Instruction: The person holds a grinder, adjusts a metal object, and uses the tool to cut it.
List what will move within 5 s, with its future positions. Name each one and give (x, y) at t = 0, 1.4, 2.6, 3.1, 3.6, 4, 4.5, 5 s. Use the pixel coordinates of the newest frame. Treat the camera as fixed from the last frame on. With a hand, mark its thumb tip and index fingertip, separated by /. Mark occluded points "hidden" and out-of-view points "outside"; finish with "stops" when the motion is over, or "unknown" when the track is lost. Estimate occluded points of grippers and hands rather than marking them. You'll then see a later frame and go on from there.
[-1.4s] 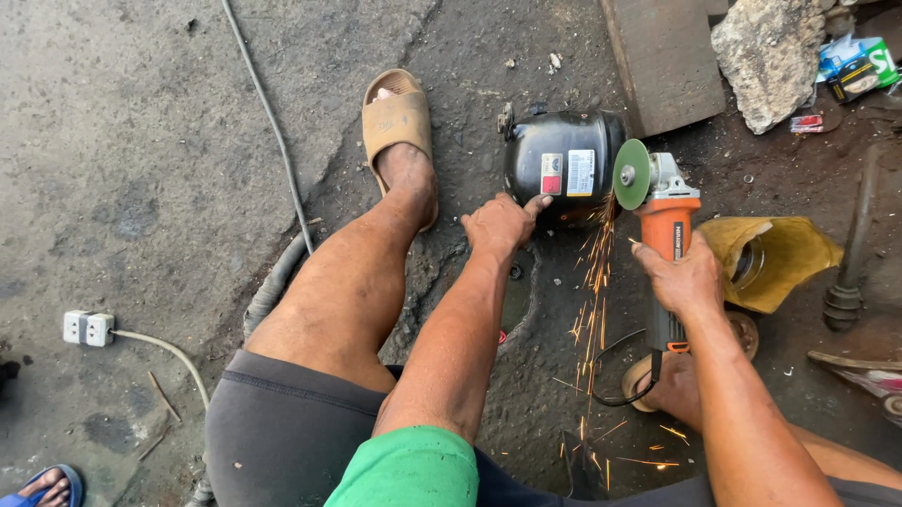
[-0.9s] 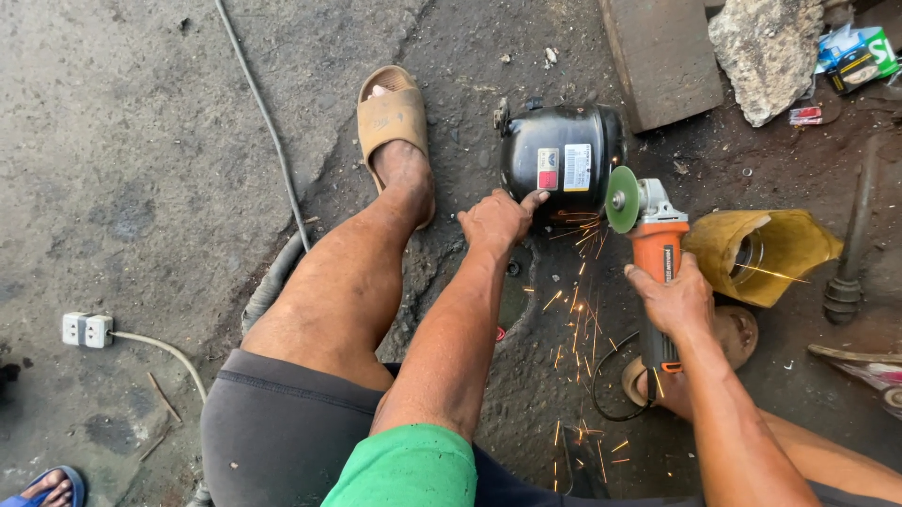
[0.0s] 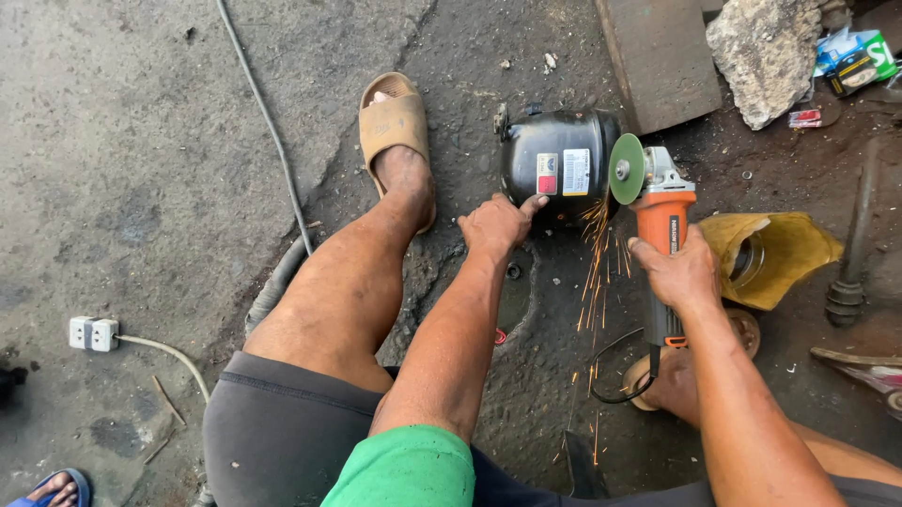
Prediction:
orange angle grinder with green disc: (664, 230) (663, 240) (663, 254) (665, 236) (664, 235) (664, 238) (660, 253) (650, 286)
right hand: (645, 245)/(670, 247) (634, 257)/(662, 260) (641, 270)/(667, 272) (648, 253)/(673, 254) (646, 251)/(673, 253) (636, 253)/(666, 254) (634, 269)/(664, 268) (623, 300)/(656, 299)

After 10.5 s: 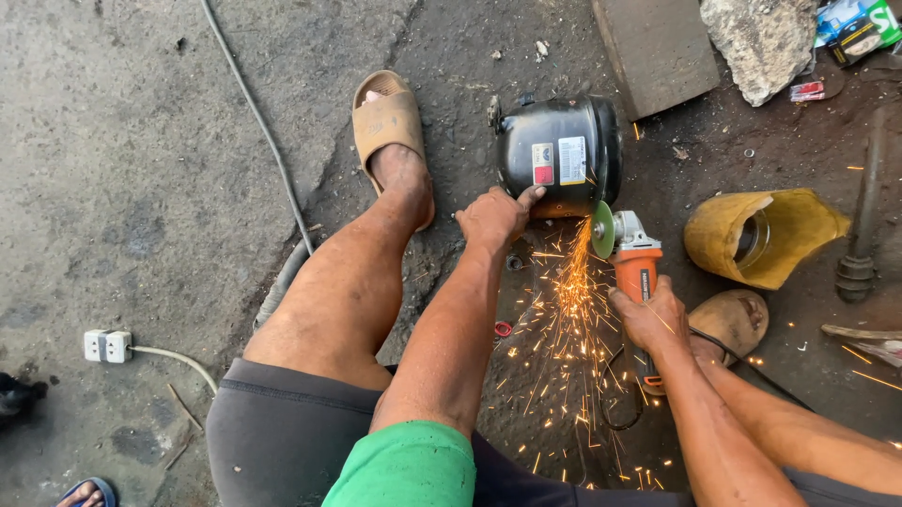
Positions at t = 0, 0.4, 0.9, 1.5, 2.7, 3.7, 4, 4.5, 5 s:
orange angle grinder with green disc: (637, 282) (629, 294) (638, 285) (638, 282) (678, 260) (716, 159) (711, 153) (705, 170) (705, 180)
left hand: (541, 183)/(497, 203) (542, 181)/(497, 204) (542, 182)/(498, 204) (543, 183)/(498, 203) (545, 180)/(505, 206) (532, 167)/(480, 184) (540, 169)/(482, 179) (549, 169)/(483, 165) (550, 168)/(484, 164)
right hand: (613, 295)/(645, 293) (613, 305)/(642, 304) (615, 297)/(646, 298) (617, 293)/(648, 292) (649, 272)/(680, 274) (693, 189)/(736, 160) (687, 185)/(724, 151) (683, 198)/(718, 178) (685, 209)/(720, 187)

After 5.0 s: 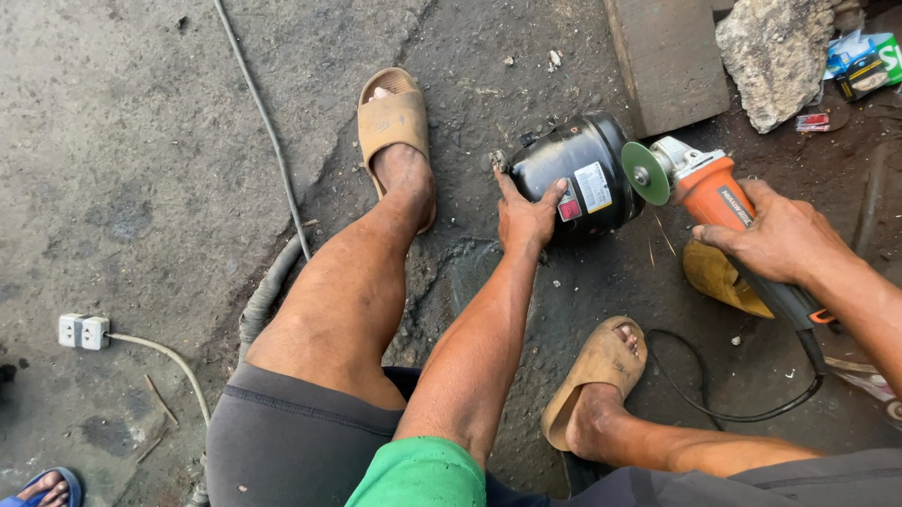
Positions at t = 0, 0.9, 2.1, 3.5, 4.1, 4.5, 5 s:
orange angle grinder with green disc: (720, 203) (717, 207) (739, 197) (711, 183) (716, 180) (738, 204) (721, 193)
left hand: (561, 179)/(492, 169) (561, 178)/(492, 167) (565, 181)/(495, 172) (566, 180)/(493, 172) (573, 195)/(498, 188) stops
right hand: (698, 231)/(734, 211) (694, 236)/(729, 218) (713, 224)/(752, 209) (688, 215)/(725, 197) (694, 212)/(733, 188) (715, 233)/(750, 212) (702, 223)/(737, 196)

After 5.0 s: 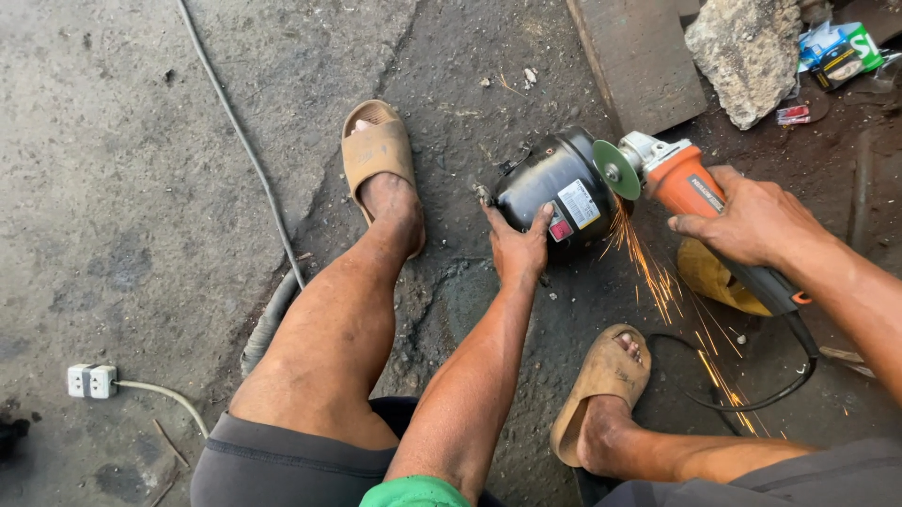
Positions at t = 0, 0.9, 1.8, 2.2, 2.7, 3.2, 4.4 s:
orange angle grinder with green disc: (691, 193) (674, 168) (701, 200) (689, 184) (702, 202) (685, 180) (684, 186)
right hand: (674, 223)/(707, 195) (659, 199)/(693, 177) (684, 233)/(718, 205) (673, 216)/(704, 185) (686, 232)/(716, 202) (669, 213)/(708, 181) (666, 220)/(705, 190)

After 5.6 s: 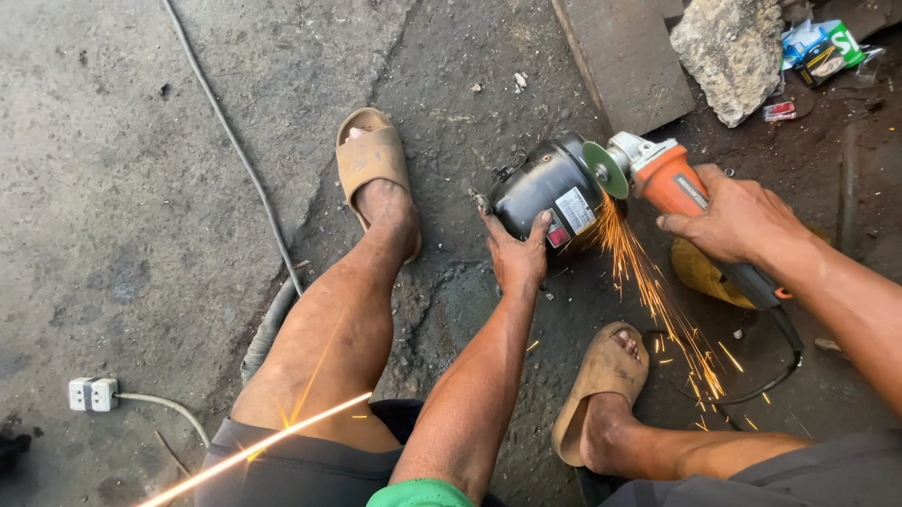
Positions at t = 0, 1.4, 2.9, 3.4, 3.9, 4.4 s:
orange angle grinder with green disc: (676, 190) (676, 196) (690, 221) (679, 201) (660, 174) (664, 173)
right hand: (661, 222)/(699, 192) (662, 229)/(699, 198) (677, 251)/(705, 217) (665, 232)/(699, 204) (645, 205)/(685, 180) (647, 205)/(686, 178)

